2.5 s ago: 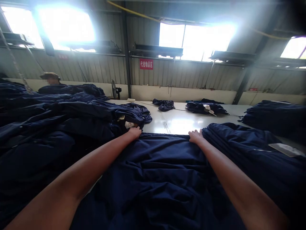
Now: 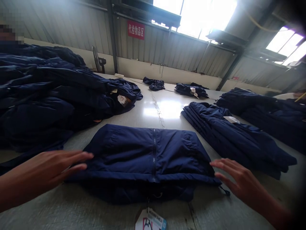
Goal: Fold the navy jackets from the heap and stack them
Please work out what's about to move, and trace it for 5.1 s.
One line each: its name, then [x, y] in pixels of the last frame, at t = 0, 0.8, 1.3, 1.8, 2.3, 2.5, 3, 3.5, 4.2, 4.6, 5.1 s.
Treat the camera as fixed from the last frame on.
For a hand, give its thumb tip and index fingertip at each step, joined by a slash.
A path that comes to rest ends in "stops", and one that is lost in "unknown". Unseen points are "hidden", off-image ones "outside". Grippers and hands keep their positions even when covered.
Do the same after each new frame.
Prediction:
navy jacket: [151, 160] [149, 138] [149, 138] [150, 137] [150, 140] [149, 140] [148, 139] [148, 137] [147, 139] stops
right hand: [212, 171]/[206, 161] [179, 137]/[177, 130] [177, 154]/[173, 145] [192, 144]/[180, 137] [189, 153]/[180, 146] [184, 155]/[178, 145] [182, 155]/[177, 151] [175, 147]/[175, 139] [158, 119]/[158, 117] [153, 121]/[154, 119] [175, 121]/[175, 119]

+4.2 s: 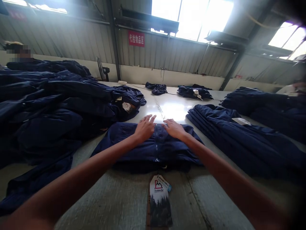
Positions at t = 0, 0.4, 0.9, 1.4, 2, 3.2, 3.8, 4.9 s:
left hand: [153, 124]/[155, 117] [155, 126]/[152, 124] [141, 124]/[140, 122] [132, 125]/[133, 125] [131, 126]/[131, 125] [131, 125]/[130, 123] [133, 175]/[139, 156] [129, 163]/[134, 154]
right hand: [164, 126]/[164, 123] [159, 127]/[160, 125] [181, 126]/[181, 124] [181, 126]/[181, 125] [181, 127]/[181, 126] [182, 126]/[182, 123] [180, 171]/[177, 159] [183, 166]/[178, 160]

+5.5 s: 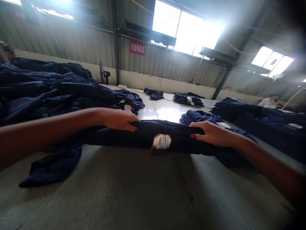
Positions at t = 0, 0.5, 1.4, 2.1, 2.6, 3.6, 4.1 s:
navy jacket: [158, 136] [151, 177] [154, 154] [153, 156] stops
left hand: [137, 130]/[135, 129] [138, 141]/[136, 140] [153, 137]/[156, 134] [153, 138]/[155, 134] [153, 138]/[155, 138] [150, 136]/[151, 130] [145, 133]/[145, 128]

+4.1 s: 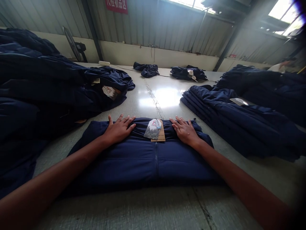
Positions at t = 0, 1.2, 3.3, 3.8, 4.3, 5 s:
navy jacket: [151, 155] [149, 151] [224, 100] [242, 107] [236, 109] [235, 104]
left hand: [135, 124]/[135, 117] [134, 125]/[135, 118] [194, 59]/[192, 36] [200, 93]/[209, 85] [205, 95]/[211, 95] [205, 91]/[207, 88]
right hand: [173, 125]/[170, 119] [167, 133]/[163, 125] outside outside outside [271, 121]/[265, 112]

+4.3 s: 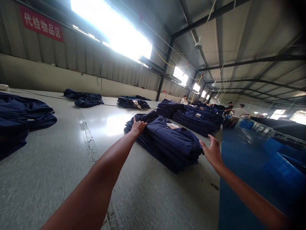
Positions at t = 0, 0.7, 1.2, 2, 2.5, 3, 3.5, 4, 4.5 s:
navy jacket: [167, 133] [164, 130] [166, 135] [149, 129] [141, 125] stops
left hand: [144, 125]/[149, 124] [144, 122]/[146, 119] [139, 128]/[145, 120] unknown
right hand: [198, 142]/[199, 138] [179, 142]/[176, 136] [183, 158]/[180, 144] unknown

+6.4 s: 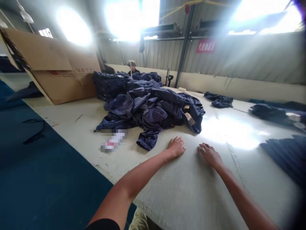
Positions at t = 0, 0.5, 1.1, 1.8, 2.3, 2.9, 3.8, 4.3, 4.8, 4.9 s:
navy jacket: [148, 110] [145, 112] [150, 116] [157, 117] [174, 159] [183, 163] [188, 160] [190, 148] stops
left hand: [185, 146]/[185, 140] [134, 102]/[130, 98] [143, 103]/[143, 105] [194, 108]/[194, 107] [190, 147]/[191, 139] [205, 139]/[199, 130] [203, 155]/[205, 150] [182, 140]/[186, 136] [192, 189]/[201, 179] [193, 178]/[199, 178]
right hand: [199, 146]/[198, 143] [153, 104]/[151, 99] [158, 106]/[156, 104] [192, 112]/[191, 113] [246, 151]/[253, 148] [253, 163]/[256, 164] [249, 164]/[250, 161] [290, 160]/[292, 160] [266, 175]/[264, 172] [274, 166]/[269, 161]

